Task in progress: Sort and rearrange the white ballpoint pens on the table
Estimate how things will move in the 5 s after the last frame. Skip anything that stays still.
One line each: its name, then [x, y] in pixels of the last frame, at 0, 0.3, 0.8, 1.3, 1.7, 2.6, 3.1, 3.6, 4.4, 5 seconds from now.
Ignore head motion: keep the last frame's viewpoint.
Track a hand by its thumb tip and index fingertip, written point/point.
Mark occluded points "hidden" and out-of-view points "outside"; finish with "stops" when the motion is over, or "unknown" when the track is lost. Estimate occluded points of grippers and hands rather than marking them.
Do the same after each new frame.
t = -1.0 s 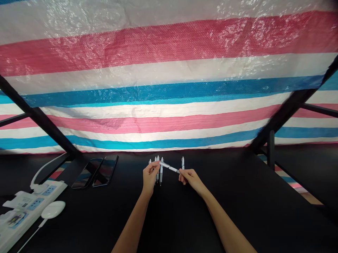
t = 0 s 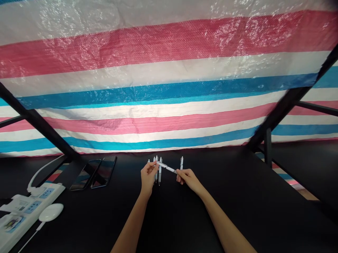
white ballpoint pen: [168, 168] [166, 165] [164, 167] [153, 166] [153, 169] [152, 171] [152, 170] hidden hidden hidden
white ballpoint pen: [182, 167] [182, 167] [182, 167] [182, 167] [182, 167] [177, 168] [168, 165] [166, 167] [165, 169] [164, 170]
left hand: [159, 164]/[158, 162] [165, 167]/[156, 155] [162, 165]/[152, 154] [154, 165]/[154, 160] [151, 165]/[151, 161] [154, 166]/[154, 163] [156, 165]/[155, 161] [160, 166]/[158, 156] [156, 163]/[157, 161] [154, 163]/[152, 162]
right hand: [176, 169]/[178, 182] [174, 170]/[175, 183] [171, 175]/[173, 185] [174, 173]/[177, 181] [177, 172]/[179, 179] [177, 174]/[177, 175] [175, 173]/[171, 171] [176, 170]/[172, 171] [175, 170]/[172, 174] [175, 170]/[172, 175]

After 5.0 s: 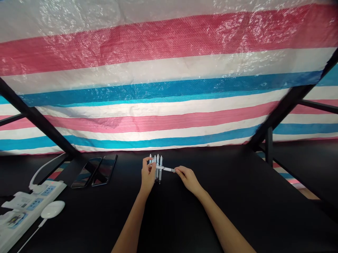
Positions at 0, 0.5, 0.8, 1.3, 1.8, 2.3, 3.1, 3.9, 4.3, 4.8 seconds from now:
white ballpoint pen: [165, 169] [165, 170] [167, 169] [168, 167] [169, 166] [170, 165] [169, 168] [171, 166] [165, 162] [161, 162]
left hand: [155, 162]/[153, 160] [155, 161]/[155, 161] [156, 161]/[157, 161] [157, 161]/[158, 159] [162, 164]/[163, 162] [163, 165]/[161, 160] [159, 164]/[160, 171] [164, 165]/[164, 168] [151, 159]/[153, 166] [150, 159]/[151, 166]
right hand: [176, 168]/[173, 174] [175, 170]/[173, 168] [175, 172]/[175, 172] [176, 170]/[176, 168] [179, 167]/[177, 172] [180, 166]/[178, 167] [180, 166]/[178, 169] [182, 164]/[181, 169] [184, 162]/[181, 165] [185, 162]/[182, 165]

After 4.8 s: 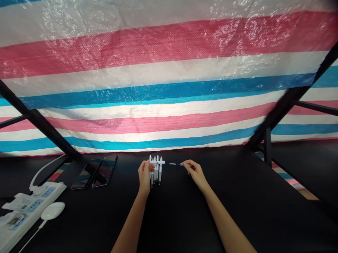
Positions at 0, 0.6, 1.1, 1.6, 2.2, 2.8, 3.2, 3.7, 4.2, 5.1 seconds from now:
white ballpoint pen: [161, 162] [167, 164] [169, 166] [170, 166] [170, 167] [169, 166] [170, 164] [169, 166] stops
left hand: [149, 159]/[151, 167] [155, 161]/[156, 168] [162, 163]/[163, 170] [163, 164]/[164, 169] [162, 165]/[163, 166] [161, 164]/[163, 165] [158, 162]/[160, 165] stops
right hand: [184, 162]/[182, 165] [183, 163]/[181, 166] [180, 165]/[178, 167] [177, 168]/[177, 168] [177, 170]/[178, 169] [180, 166]/[180, 172] [180, 167]/[181, 169] [180, 166]/[180, 169] [180, 166]/[179, 174] [180, 164]/[184, 177]

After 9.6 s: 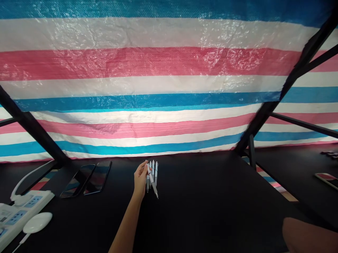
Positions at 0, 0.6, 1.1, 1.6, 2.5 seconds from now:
white ballpoint pen: [152, 181] [153, 181] [157, 181] [166, 175] [176, 175]
bunch of white ballpoint pens: [153, 174] [153, 174] [153, 174] [153, 174] [170, 174]
left hand: [148, 164]/[149, 161] [147, 164]/[147, 162] [152, 165]/[148, 162] [148, 168]/[146, 163] [165, 178]/[166, 173]

